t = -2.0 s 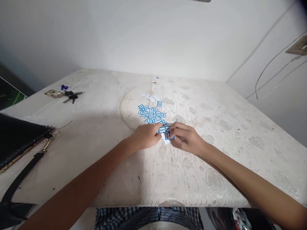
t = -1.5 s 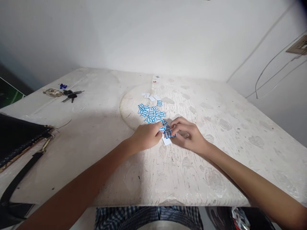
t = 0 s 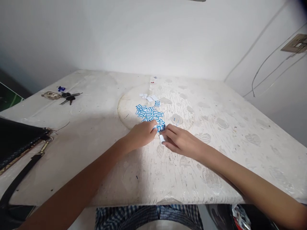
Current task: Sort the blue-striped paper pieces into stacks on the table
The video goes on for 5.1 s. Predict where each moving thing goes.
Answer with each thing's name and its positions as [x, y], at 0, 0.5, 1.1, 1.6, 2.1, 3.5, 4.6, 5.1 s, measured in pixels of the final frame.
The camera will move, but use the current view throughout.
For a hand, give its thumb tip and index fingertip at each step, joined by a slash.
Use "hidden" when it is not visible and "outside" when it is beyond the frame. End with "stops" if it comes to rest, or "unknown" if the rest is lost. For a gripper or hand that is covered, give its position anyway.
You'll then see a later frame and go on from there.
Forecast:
stack of blue-striped paper pieces: [160, 128] [161, 133] [162, 136] [163, 140] [163, 141] [157, 131] [162, 129] [164, 129]
left hand: [156, 129]/[156, 130] [160, 140]/[157, 134] [160, 138]/[156, 140] [160, 142]/[157, 143] [160, 142]/[157, 143] [160, 141]/[155, 135] [160, 132]/[159, 130] [152, 134]/[158, 132]
right hand: [166, 142]/[161, 137] [170, 130]/[167, 135] [164, 118]/[158, 113] [148, 120]/[142, 110] [156, 122]/[151, 116] [163, 135]/[158, 134] [167, 131]/[160, 124] [170, 128]/[164, 122]

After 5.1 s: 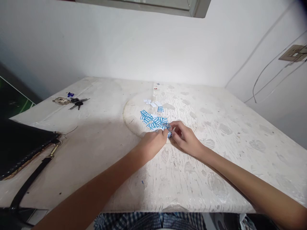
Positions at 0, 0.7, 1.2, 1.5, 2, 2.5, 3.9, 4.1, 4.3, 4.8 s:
stack of blue-striped paper pieces: [169, 134] [184, 153] [184, 153] [180, 141] [166, 134] [168, 134] [168, 135] [169, 135] [169, 134] [170, 133]
small bunch of blue-striped paper pieces: hidden [160, 121] [163, 120] [173, 116] [177, 133] [174, 138] hidden hidden hidden hidden
left hand: [157, 138]/[162, 137] [169, 154]/[175, 155] [170, 155]/[175, 155] [172, 144]/[172, 143] [167, 140]/[165, 135] [166, 135]/[163, 137] stops
right hand: [174, 133]/[169, 126] [162, 126]/[157, 120] [162, 125]/[160, 121] [174, 118]/[172, 117] [180, 132]/[168, 127] [179, 139]/[164, 132] [177, 137]/[167, 134] [176, 135]/[165, 132] [175, 132]/[167, 129] [181, 126]/[177, 123]

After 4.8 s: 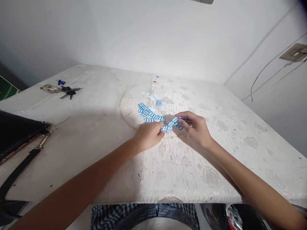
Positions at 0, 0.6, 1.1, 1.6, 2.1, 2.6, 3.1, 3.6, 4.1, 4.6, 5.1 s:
left hand: [163, 131]/[162, 131] [166, 133]/[163, 131] [164, 130]/[162, 131] [164, 130]/[162, 131] [164, 130]/[162, 131] [166, 132]/[163, 132] [167, 135]/[163, 132] [165, 131]/[162, 130] [168, 133]/[160, 128] [163, 135]/[162, 127] [163, 132]/[162, 124]
right hand: [179, 120]/[176, 117] [173, 126]/[170, 123] [177, 132]/[167, 126] [176, 133]/[165, 128] [182, 128]/[174, 118] [172, 134]/[160, 126] [173, 129]/[168, 121] [175, 133]/[164, 119] [171, 131]/[165, 116] [170, 133]/[162, 121] [169, 134]/[163, 126]

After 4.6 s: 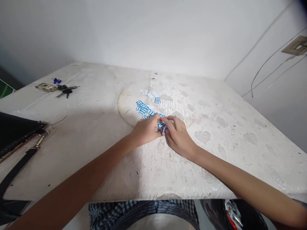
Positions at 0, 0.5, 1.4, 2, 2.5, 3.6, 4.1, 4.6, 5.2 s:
stack of blue-striped paper pieces: [162, 127] [162, 128] [163, 126] [168, 128] [171, 139] [171, 143] [170, 142] [168, 139] [168, 140]
blue-striped paper piece with white back: hidden hidden hidden hidden [156, 121] [155, 119] [162, 118] [175, 128] [174, 132]
left hand: [161, 133]/[160, 125] [161, 130]/[161, 122] [163, 130]/[161, 124] [164, 129]/[161, 130] [162, 143]/[163, 141] [156, 150]/[162, 145] [163, 144]/[160, 145] [166, 142]/[162, 144] [166, 144]/[161, 144]
right hand: [168, 131]/[160, 119] [168, 132]/[162, 124] [169, 128]/[164, 119] [171, 132]/[165, 129] [173, 140]/[165, 140] [160, 119]/[153, 115] [166, 117]/[163, 116] [177, 132]/[173, 123] [182, 137]/[176, 135]

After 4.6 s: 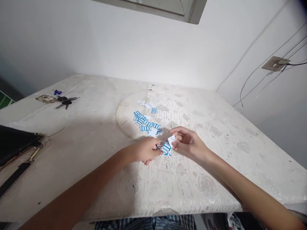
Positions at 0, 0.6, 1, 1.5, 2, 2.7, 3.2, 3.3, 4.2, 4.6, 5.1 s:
blue-striped paper piece: [154, 111] [154, 111] [154, 111] [154, 111] [154, 111] [154, 109] [154, 108] [154, 108] [173, 128] [173, 138] [171, 148]
right hand: [173, 143]/[170, 134] [179, 148]/[173, 146] [168, 163]/[164, 156] [176, 142]/[169, 141] [170, 159]/[170, 161] [156, 113]/[152, 109] [156, 113]/[155, 112] [156, 113]/[154, 112] [174, 124]/[176, 128] [175, 138]/[170, 131] [171, 150]/[170, 148]

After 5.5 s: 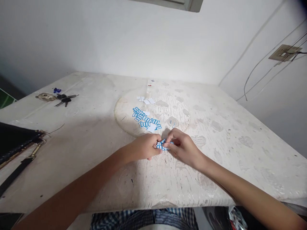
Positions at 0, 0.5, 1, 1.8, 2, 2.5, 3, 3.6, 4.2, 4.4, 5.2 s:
stack of blue-striped paper pieces: [162, 146] [162, 146] [167, 148] [168, 147] [169, 147] [169, 148] [166, 146] [163, 146] [166, 146] stops
blue-striped paper piece with white back: [152, 128] [152, 128] [152, 128] [152, 128] [152, 128] [151, 129] [159, 125] [164, 143] hidden hidden hidden
left hand: [163, 152]/[158, 148] [163, 150]/[160, 149] [163, 151]/[164, 145] [164, 150]/[160, 143] [163, 149]/[161, 143] [163, 149]/[160, 147] [162, 148]/[159, 146] [164, 153]/[157, 148] [161, 147]/[158, 146] stops
right hand: [165, 144]/[168, 146] [165, 147]/[164, 147] [171, 151]/[163, 142] [172, 152]/[161, 136] [172, 150]/[162, 134] [150, 134]/[152, 131] [163, 124]/[160, 124] [169, 147]/[173, 147] [158, 130]/[152, 120] [157, 129]/[150, 118] [156, 130]/[152, 125]

